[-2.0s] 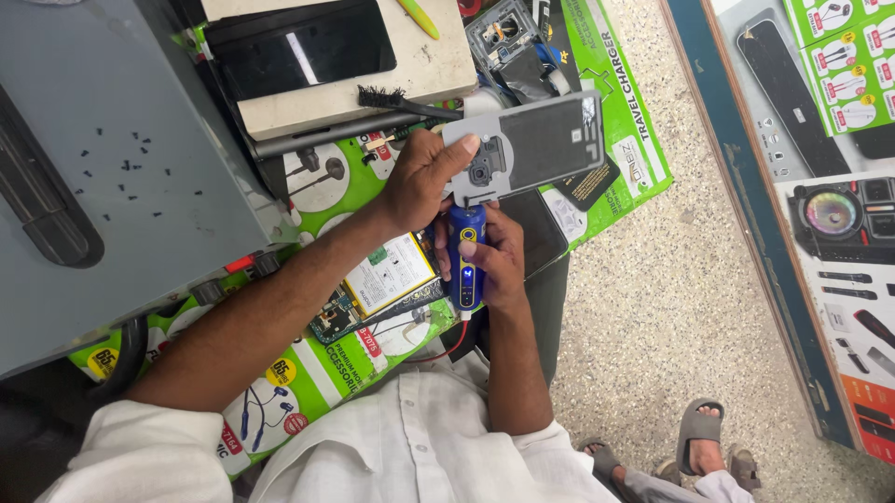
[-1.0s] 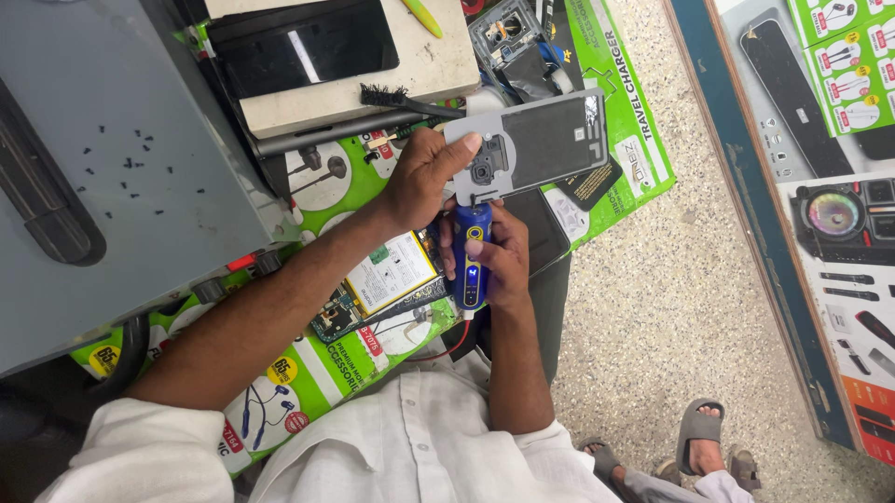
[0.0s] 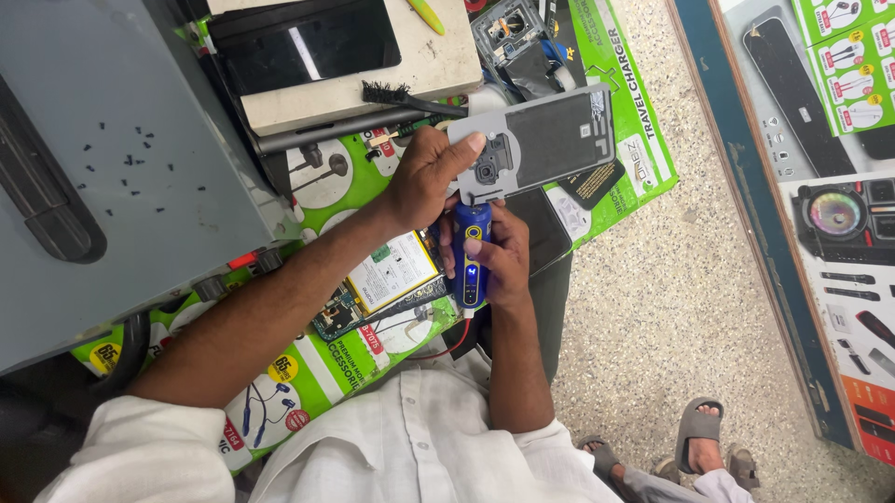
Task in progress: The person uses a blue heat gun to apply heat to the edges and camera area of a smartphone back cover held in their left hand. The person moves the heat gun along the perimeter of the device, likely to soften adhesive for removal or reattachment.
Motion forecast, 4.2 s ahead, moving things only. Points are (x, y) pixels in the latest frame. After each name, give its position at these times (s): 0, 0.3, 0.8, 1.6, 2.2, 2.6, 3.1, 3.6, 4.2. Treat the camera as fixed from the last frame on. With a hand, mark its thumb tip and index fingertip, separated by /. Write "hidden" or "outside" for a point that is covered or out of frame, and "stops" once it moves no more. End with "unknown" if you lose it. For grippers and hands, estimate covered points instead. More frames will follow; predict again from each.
gray smartphone back cover: (531, 144) (527, 139) (483, 81) (521, 93) (521, 93) (521, 93) (521, 93) (518, 93) (518, 117)
blue corded handheld heat tool: (473, 254) (474, 254) (482, 241) (490, 251) (489, 246) (504, 242) stops
left hand: (478, 138)/(482, 187) (475, 135)/(487, 173) (464, 113)/(461, 164) (506, 184)/(504, 189) (510, 153)/(491, 162) (470, 101)/(445, 136) (454, 131)/(412, 104) (466, 156)/(440, 95) (461, 148)/(428, 72)
right hand: (474, 246)/(450, 204) (478, 247)/(454, 203) (490, 225)/(469, 185) (496, 237)/(472, 197) (493, 234)/(478, 186) (520, 229)/(501, 180) (524, 232)/(503, 183) (518, 232)/(497, 183) (514, 231)/(496, 183)

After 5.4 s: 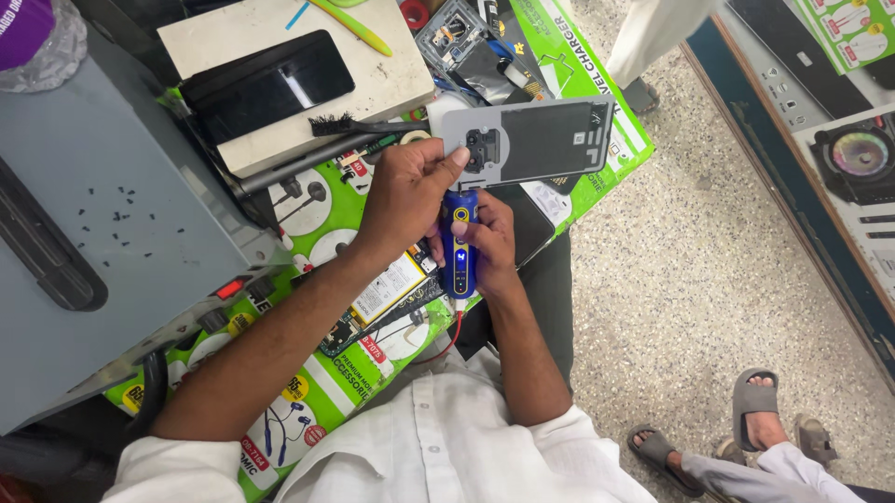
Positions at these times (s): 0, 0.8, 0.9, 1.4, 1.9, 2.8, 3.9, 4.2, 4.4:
left hand: (464, 149)/(460, 184) (461, 155)/(448, 193) (465, 149)/(456, 185) (464, 152)/(446, 198) (464, 153)/(460, 160) (461, 153)/(451, 166) (463, 151)/(459, 155) stops
right hand: (461, 229)/(444, 210) (462, 228)/(445, 210) (463, 229)/(448, 211) (466, 230)/(449, 210) (463, 232)/(449, 210) (469, 231)/(454, 213) (481, 227)/(465, 209) stops

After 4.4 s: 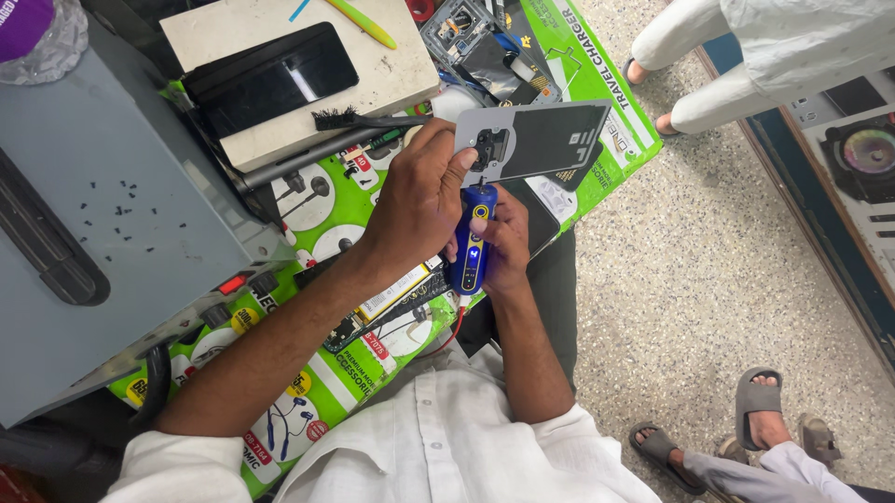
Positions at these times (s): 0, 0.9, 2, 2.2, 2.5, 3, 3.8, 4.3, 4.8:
gray smartphone back cover: (530, 141) (536, 146) (540, 152) (539, 152) (537, 148) (564, 159) (522, 135) stops
left hand: (468, 147)/(465, 153) (474, 152)/(461, 163) (478, 158)/(470, 161) (480, 159)/(469, 164) (479, 157)/(468, 165) (487, 162)/(478, 170) (472, 151)/(466, 156) (469, 152)/(466, 157) (463, 150)/(469, 145)
right hand: (479, 224)/(465, 207) (479, 230)/(465, 209) (485, 230)/(467, 210) (485, 230)/(468, 211) (489, 227)/(471, 206) (468, 239)/(447, 220) (468, 234)/(452, 209) stops

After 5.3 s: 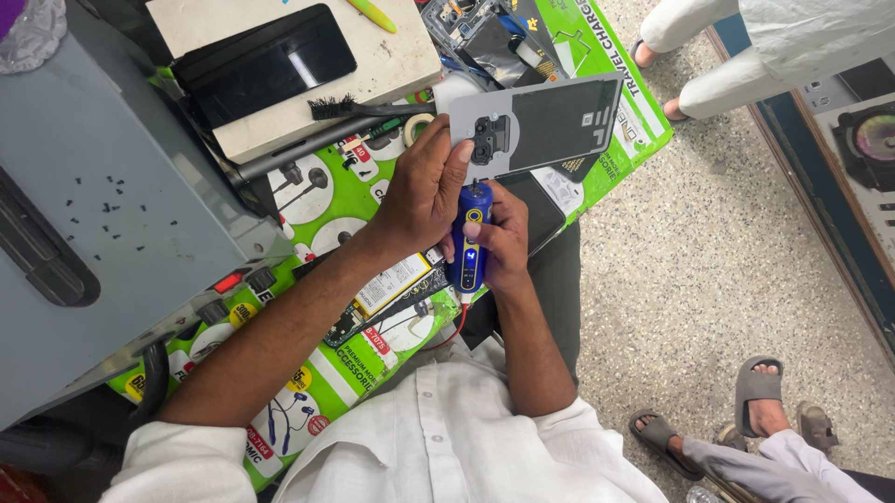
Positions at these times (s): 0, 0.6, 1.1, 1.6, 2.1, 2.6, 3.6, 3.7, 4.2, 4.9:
left hand: (469, 145)/(472, 146) (468, 145)/(476, 136) (467, 143)/(474, 138) (460, 139)/(472, 133) (463, 142)/(475, 138) (452, 137)/(471, 119) (449, 133)/(467, 128) (447, 133)/(465, 124) (455, 136)/(471, 126) (445, 129)/(470, 114)
right hand: (473, 229)/(458, 206) (480, 227)/(462, 202) (483, 228)/(465, 203) (485, 221)/(462, 183) (470, 226)/(457, 203) (481, 219)/(463, 179) (476, 220)/(457, 184) (477, 221)/(458, 182) (478, 219)/(459, 190) (484, 214)/(468, 182)

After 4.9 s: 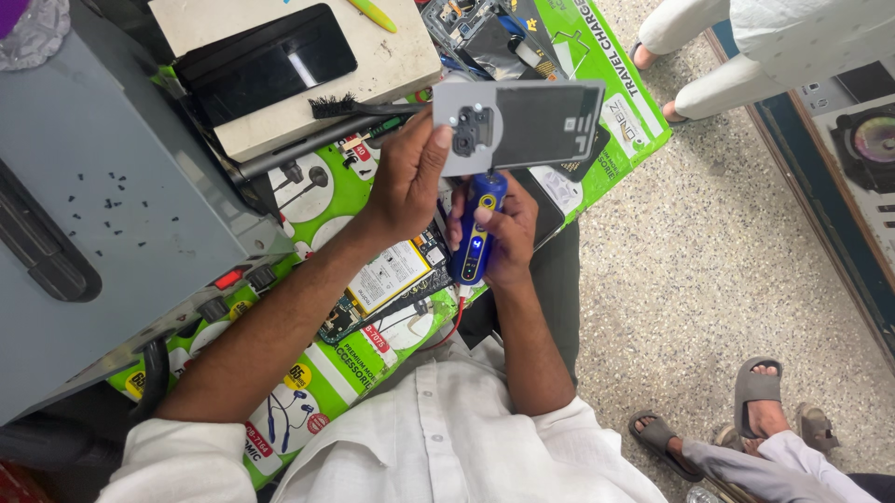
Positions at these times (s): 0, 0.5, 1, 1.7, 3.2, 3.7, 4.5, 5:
left hand: (443, 127)/(468, 112) (444, 125)/(450, 144) (447, 130)/(444, 156) (441, 130)/(443, 159) (441, 132)/(450, 146) stops

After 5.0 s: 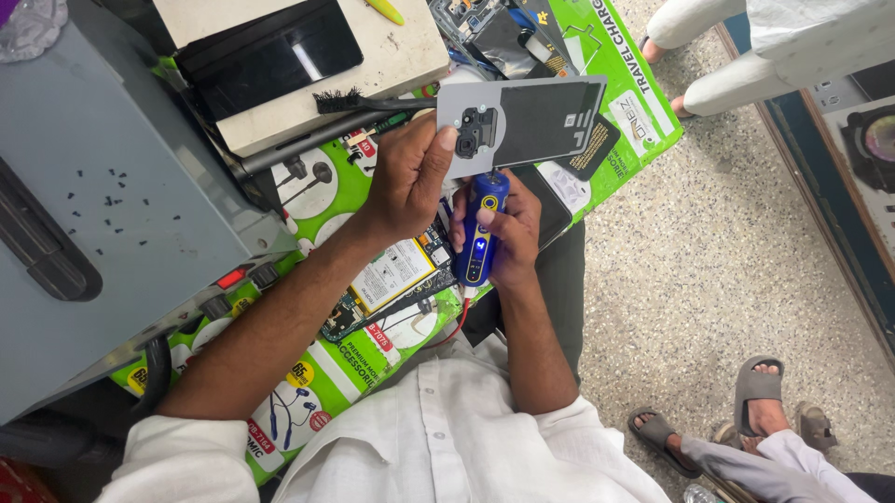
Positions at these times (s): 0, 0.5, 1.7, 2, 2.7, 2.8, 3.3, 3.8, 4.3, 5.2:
gray smartphone back cover: (520, 124) (519, 123) (517, 122) (515, 124) (515, 123) (513, 124) (512, 122) (507, 121) (502, 118) (495, 123)
left hand: (449, 130)/(462, 143) (448, 132)/(461, 144) (446, 128)/(459, 144) (444, 127)/(457, 145) (443, 125)/(458, 143) (441, 125)/(457, 142) (437, 122)/(454, 143) (432, 120)/(460, 138) (427, 116)/(456, 139) (421, 115)/(443, 136)

